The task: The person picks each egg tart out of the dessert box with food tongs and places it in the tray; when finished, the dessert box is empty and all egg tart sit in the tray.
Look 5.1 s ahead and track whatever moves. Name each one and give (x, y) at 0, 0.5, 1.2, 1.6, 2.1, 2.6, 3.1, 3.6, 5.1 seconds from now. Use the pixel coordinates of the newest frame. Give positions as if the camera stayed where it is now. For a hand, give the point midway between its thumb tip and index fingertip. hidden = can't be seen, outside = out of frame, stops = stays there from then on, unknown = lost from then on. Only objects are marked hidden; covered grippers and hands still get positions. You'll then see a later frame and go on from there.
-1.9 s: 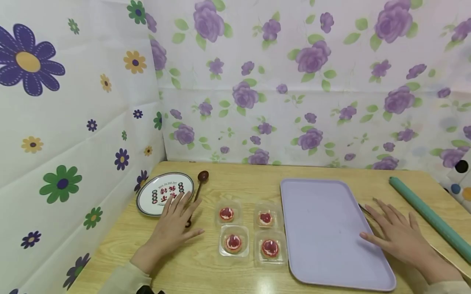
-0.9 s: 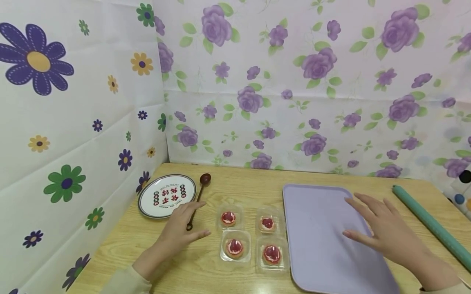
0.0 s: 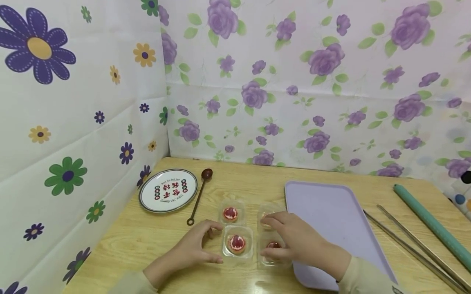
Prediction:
clear plastic dessert box lid: (237, 243) (237, 243) (236, 244) (235, 244) (236, 243) (238, 244) (245, 242) (248, 247) (243, 272)
left hand: (221, 241) (223, 242) (224, 243) (225, 242) (225, 242) (224, 242) (225, 241) (230, 241) (235, 266)
right hand: (257, 233) (240, 241) (234, 241) (229, 241) (227, 237) (229, 242) (247, 238) (256, 240) (250, 267)

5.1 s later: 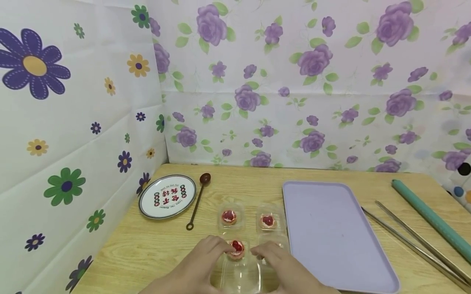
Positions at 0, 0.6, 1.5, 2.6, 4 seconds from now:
clear plastic dessert box lid: (241, 273) (235, 282) stops
left hand: (233, 268) (226, 276) (231, 262) (256, 240) (262, 248)
right hand: (248, 268) (238, 278) (252, 259) (265, 244) (265, 250)

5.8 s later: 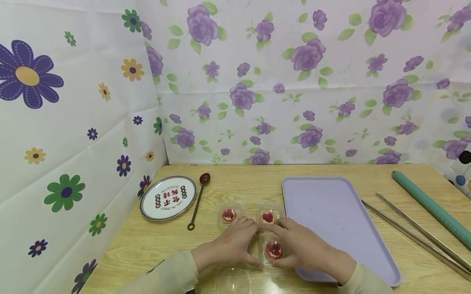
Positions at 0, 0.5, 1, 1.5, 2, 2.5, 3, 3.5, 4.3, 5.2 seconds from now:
clear plastic dessert box lid: (273, 247) (273, 243) (273, 239) (274, 245) (278, 266) (280, 281) (280, 281) (279, 280) stops
left hand: (260, 247) (260, 243) (264, 238) (266, 243) (266, 263) (265, 273) (265, 275) (264, 270) (241, 233) (220, 207)
right hand: (261, 242) (267, 233) (276, 231) (277, 237) (283, 259) (282, 276) (280, 278) (281, 274) (277, 237) (245, 205)

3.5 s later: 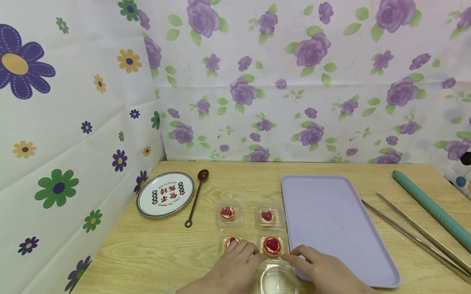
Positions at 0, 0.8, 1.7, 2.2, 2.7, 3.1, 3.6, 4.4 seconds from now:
clear plastic dessert box lid: (227, 212) (227, 212) (227, 212) (227, 212) (227, 211) (227, 210) (225, 204) (231, 189)
left hand: (262, 270) (240, 232) (219, 205) (217, 209) stops
right hand: (280, 275) (277, 238) (244, 203) (225, 208) (221, 210) (219, 207) (218, 201) (232, 185)

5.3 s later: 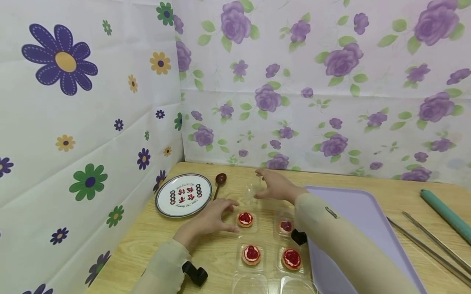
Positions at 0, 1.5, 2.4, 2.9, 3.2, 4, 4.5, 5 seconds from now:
clear plastic dessert box lid: (286, 225) (286, 225) (286, 225) (286, 225) (286, 225) (286, 224) (287, 223) (295, 213)
left hand: (236, 215) (237, 215) (251, 207) (263, 211) (269, 213) (275, 222) stops
right hand: (252, 182) (249, 188) (261, 190) (276, 202) (281, 210) (278, 221) (282, 217) (287, 207)

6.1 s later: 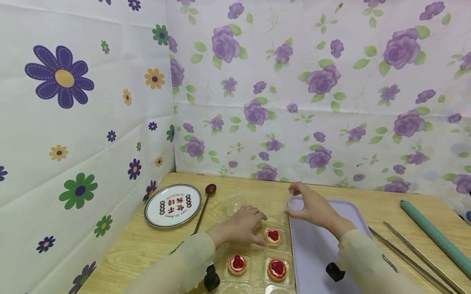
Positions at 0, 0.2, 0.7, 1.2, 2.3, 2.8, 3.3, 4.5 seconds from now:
clear plastic dessert box lid: (287, 204) (284, 203) (275, 205) stops
left hand: (264, 229) (264, 230) (264, 230) (264, 230) (262, 223) (260, 226) (264, 241) (265, 257)
right hand: (282, 198) (282, 198) (275, 201) (276, 204) (280, 203) (289, 201) (304, 210) (379, 242)

